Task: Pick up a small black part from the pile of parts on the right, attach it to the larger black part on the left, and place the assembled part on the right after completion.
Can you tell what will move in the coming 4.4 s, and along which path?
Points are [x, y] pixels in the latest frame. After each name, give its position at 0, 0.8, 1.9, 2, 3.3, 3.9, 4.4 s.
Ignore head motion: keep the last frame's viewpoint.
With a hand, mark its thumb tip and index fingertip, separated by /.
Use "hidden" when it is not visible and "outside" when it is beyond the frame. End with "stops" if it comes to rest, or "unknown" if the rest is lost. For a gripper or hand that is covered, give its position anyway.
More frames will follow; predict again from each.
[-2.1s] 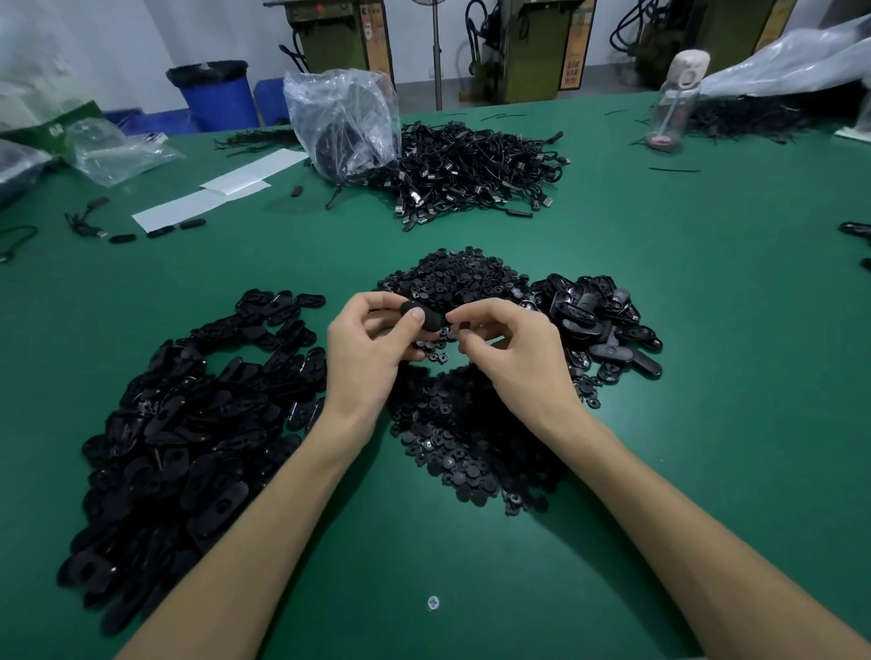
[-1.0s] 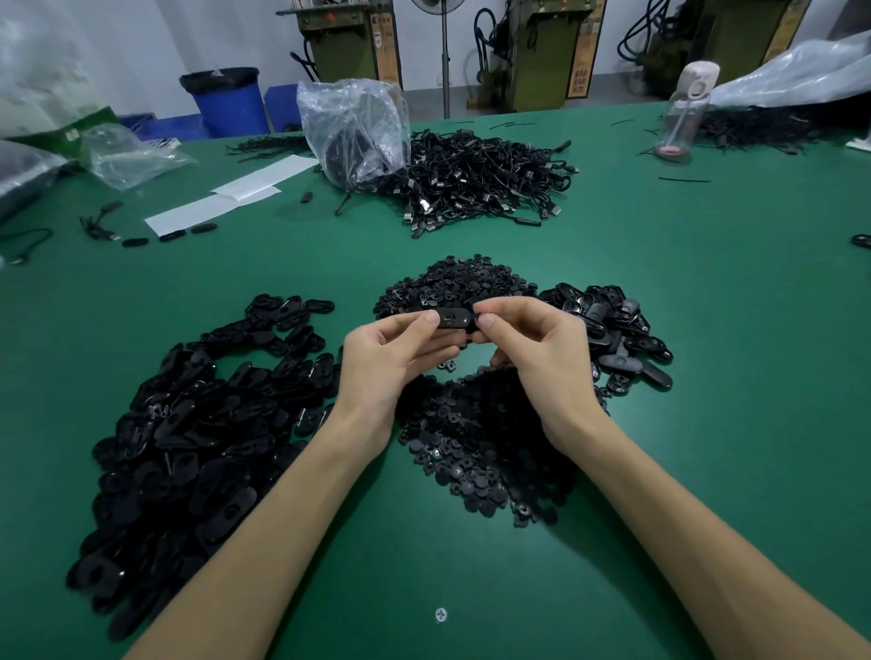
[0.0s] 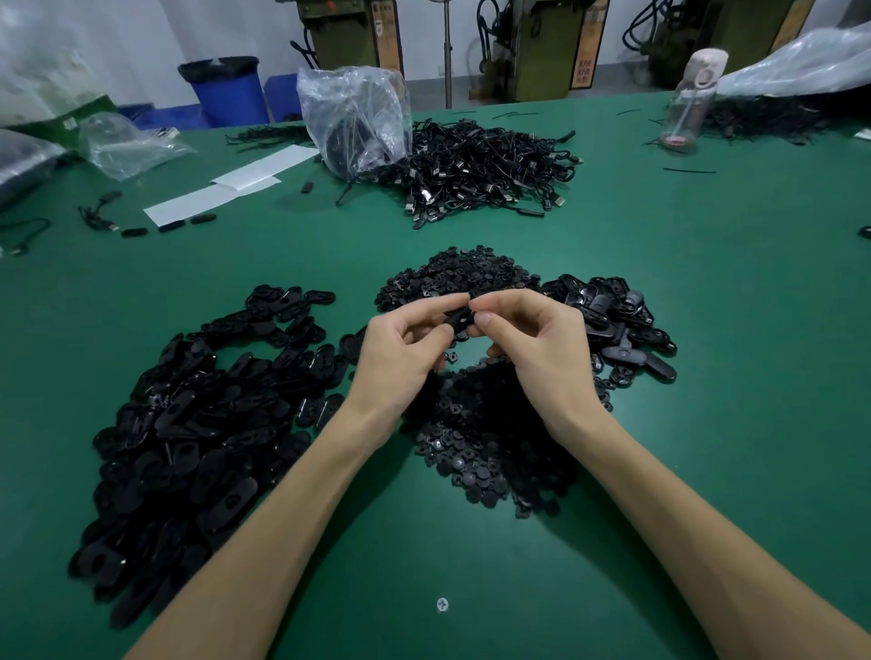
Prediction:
black oval plastic shell: [460, 318] [471, 317] [429, 304] [429, 304] [453, 319] stops
left hand: [448, 332]/[463, 298] [459, 321]/[463, 304] [416, 314]/[416, 305] [413, 313]/[414, 304] [438, 326]/[438, 315] [453, 330]/[452, 319] [458, 329]/[450, 320]
right hand: [481, 318]/[477, 307] [482, 317]/[490, 309] [453, 351]/[459, 335] [454, 349]/[458, 333] [463, 333]/[469, 322] [473, 327]/[483, 312] [471, 326]/[472, 322]

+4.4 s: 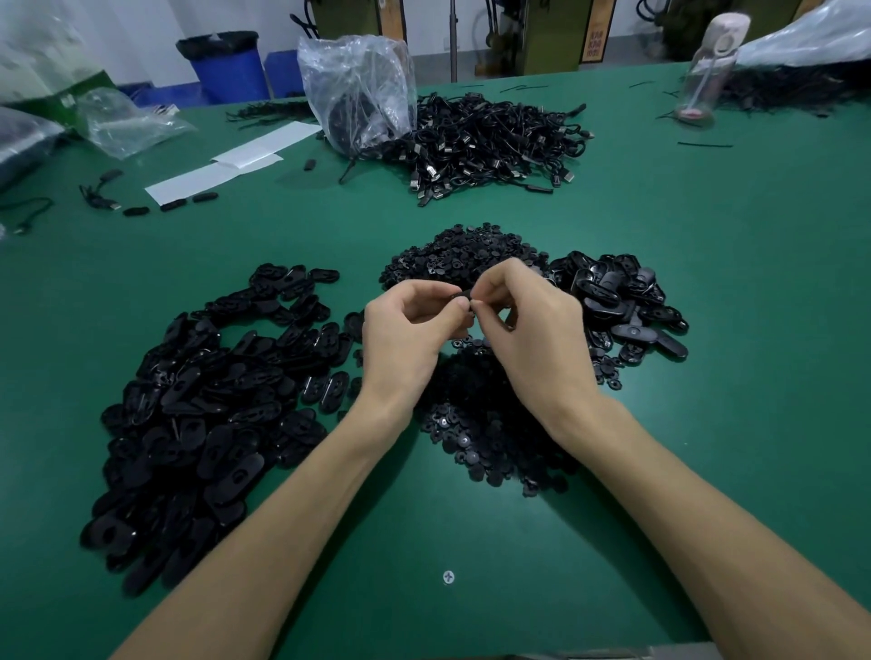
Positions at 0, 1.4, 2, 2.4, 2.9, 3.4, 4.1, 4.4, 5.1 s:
black oval plastic shell: hidden hidden hidden hidden hidden hidden [454, 314] [430, 278] [446, 281]
left hand: [464, 305]/[457, 297] [456, 315]/[462, 301] [462, 312]/[464, 297] [461, 300]/[459, 287] [255, 336]/[246, 320] [274, 299]/[287, 268] [454, 319]/[460, 295] [427, 282]/[428, 264] [450, 304]/[444, 264]
right hand: [478, 302]/[478, 298] [474, 298]/[478, 310] [479, 294]/[482, 308] [486, 286]/[488, 297] [601, 275]/[604, 268] [446, 341]/[450, 305] [475, 319]/[469, 312] [484, 290]/[475, 276] [482, 291]/[477, 281]

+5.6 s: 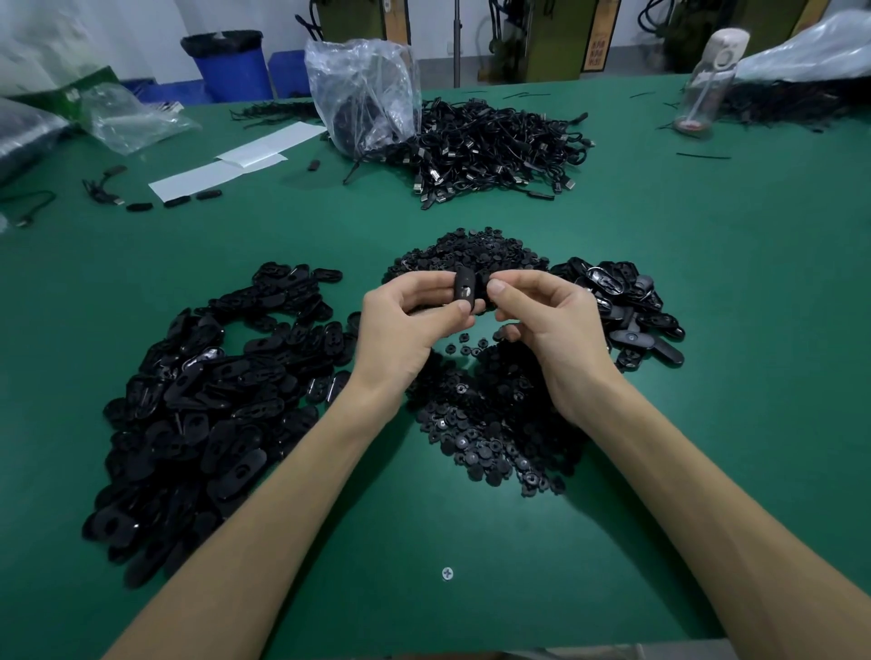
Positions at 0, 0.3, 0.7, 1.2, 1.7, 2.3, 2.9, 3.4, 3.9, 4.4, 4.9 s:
black oval plastic shell: [465, 286] [451, 282] [444, 283] [467, 292] [470, 287] [475, 297] [479, 291] [473, 294] [479, 289] hidden hidden
small black round button: [487, 286] [479, 288] [460, 296] hidden hidden hidden hidden hidden hidden hidden hidden
left hand: [467, 313]/[456, 283] [456, 299]/[449, 267] [433, 277]/[428, 283] [459, 287]/[454, 294] [468, 296]/[456, 287] [462, 301]/[462, 287] [472, 306]/[470, 295] [467, 311]/[468, 293] [475, 305]/[473, 288] [266, 328]/[250, 305] [267, 337]/[262, 311]
right hand: [494, 291]/[492, 287] [486, 294]/[484, 288] [467, 304]/[466, 298] [482, 300]/[485, 300] [483, 301]/[485, 304] [488, 311]/[459, 286] [490, 293]/[483, 280] [485, 300]/[478, 290] [489, 291]/[486, 278] [608, 286]/[592, 264] [458, 333]/[464, 284]

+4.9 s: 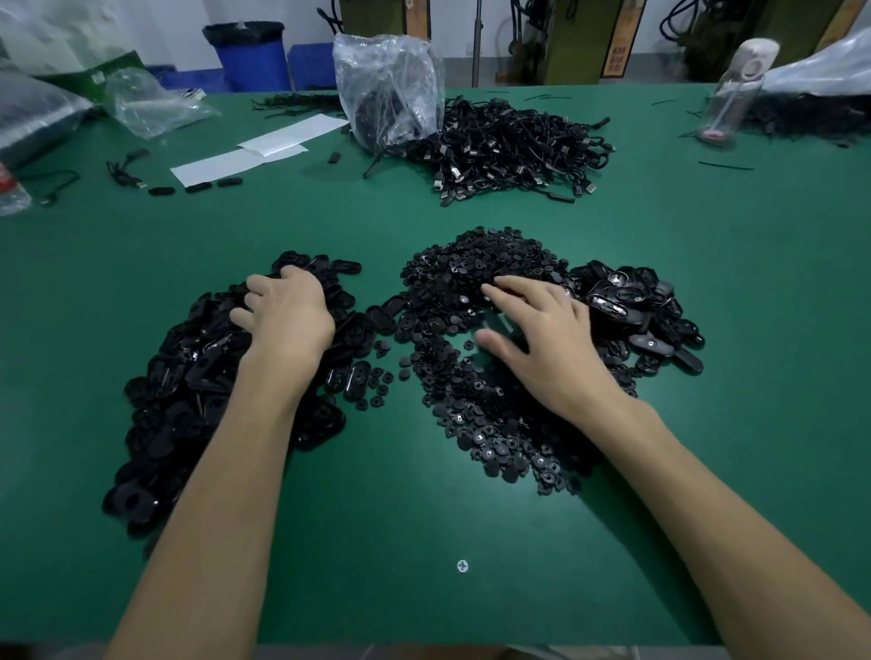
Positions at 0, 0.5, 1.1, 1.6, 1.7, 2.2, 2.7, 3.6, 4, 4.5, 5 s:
black oval plastic shell: hidden [446, 276] [438, 290] [450, 283] [451, 284] [459, 290] [463, 293] [471, 295] [473, 294] [497, 294] [495, 292]
small black round button: hidden hidden hidden hidden hidden [477, 324] [485, 308] [484, 308] hidden hidden hidden
left hand: [286, 325]/[282, 299] [448, 282]/[450, 268] [431, 284]/[421, 280] [439, 283]/[429, 282] [441, 285]/[432, 283] [439, 284]/[442, 284] [445, 282]/[446, 281] [449, 280]/[455, 278] [453, 281]/[459, 276] [487, 294]/[490, 284] [492, 303]/[489, 289]
right hand: [478, 330]/[485, 281] [464, 343]/[461, 332] [455, 353]/[457, 343] [457, 352]/[454, 332] [460, 351]/[458, 341] [485, 328]/[472, 313] [496, 310]/[486, 298] [489, 305]/[493, 297] [492, 307]/[493, 302] [501, 298]/[507, 296] [507, 300]/[504, 295]

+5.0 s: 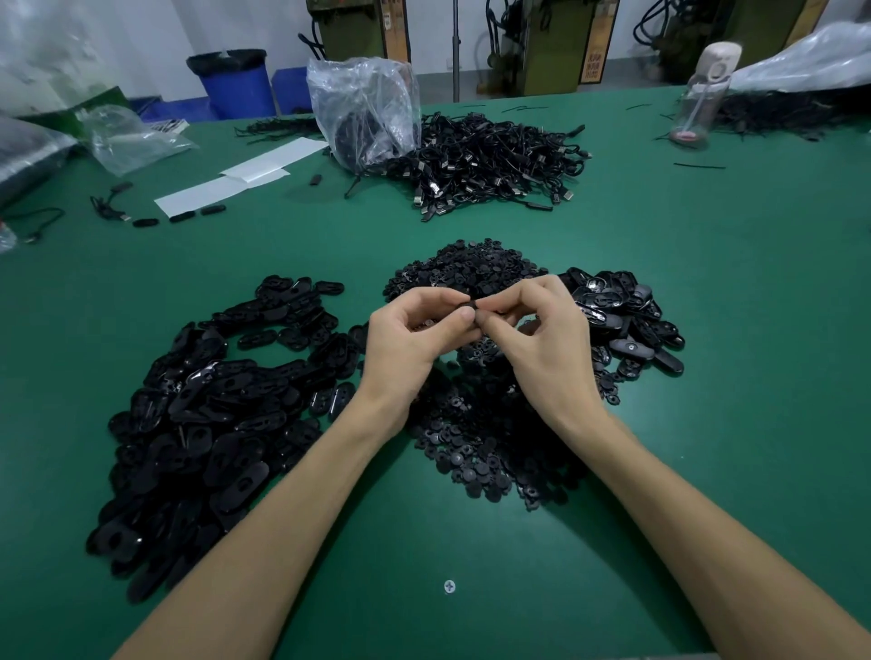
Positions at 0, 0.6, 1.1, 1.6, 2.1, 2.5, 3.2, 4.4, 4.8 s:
black oval plastic shell: [472, 306] [460, 304] [460, 320] [464, 323] [473, 319] [478, 321] [566, 300] hidden hidden
left hand: [470, 317]/[466, 304] [466, 315]/[459, 299] [465, 330]/[472, 316] [461, 333]/[477, 319] [463, 325]/[472, 310] [464, 326]/[474, 314] [410, 311]/[409, 337] [323, 393]/[324, 403] [420, 437]/[409, 450]
right hand: [485, 314]/[481, 309] [484, 306]/[475, 282] [477, 324]/[475, 322] [478, 328]/[477, 326] [486, 316]/[485, 318] [478, 323]/[485, 325] [556, 302]/[561, 289] [515, 445]/[517, 436] [533, 435]/[536, 426]

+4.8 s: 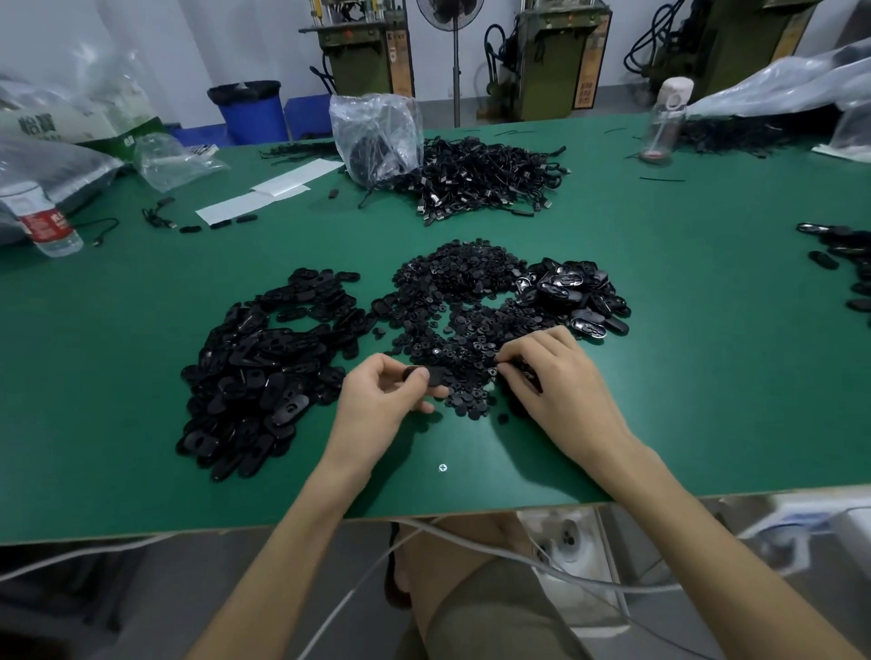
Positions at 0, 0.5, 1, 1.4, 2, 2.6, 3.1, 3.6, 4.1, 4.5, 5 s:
black oval plastic shell: [426, 376] [417, 374] [412, 368] [429, 367] [438, 375] [445, 373] [443, 377] [435, 373] [434, 372] [443, 376] [457, 385]
small black round button: hidden hidden hidden hidden hidden [458, 380] [467, 382] [474, 373] [469, 379] hidden hidden
left hand: [421, 371]/[413, 381] [419, 374]/[420, 373] [414, 368]/[420, 373] [418, 377]/[426, 359] [428, 383]/[435, 368] [436, 383]/[437, 372] [431, 373]/[436, 385] [435, 378]/[430, 384] [426, 376]/[427, 382] [434, 379]/[435, 389] [442, 385]/[452, 396]
right hand: [506, 368]/[508, 363] [509, 367]/[510, 361] [505, 364]/[501, 356] [506, 365]/[510, 366] [512, 359]/[515, 362] [466, 383]/[459, 376] [472, 384]/[469, 367] [479, 378]/[478, 371] [477, 384]/[477, 379] [466, 391]/[466, 387] [472, 387]/[474, 384]

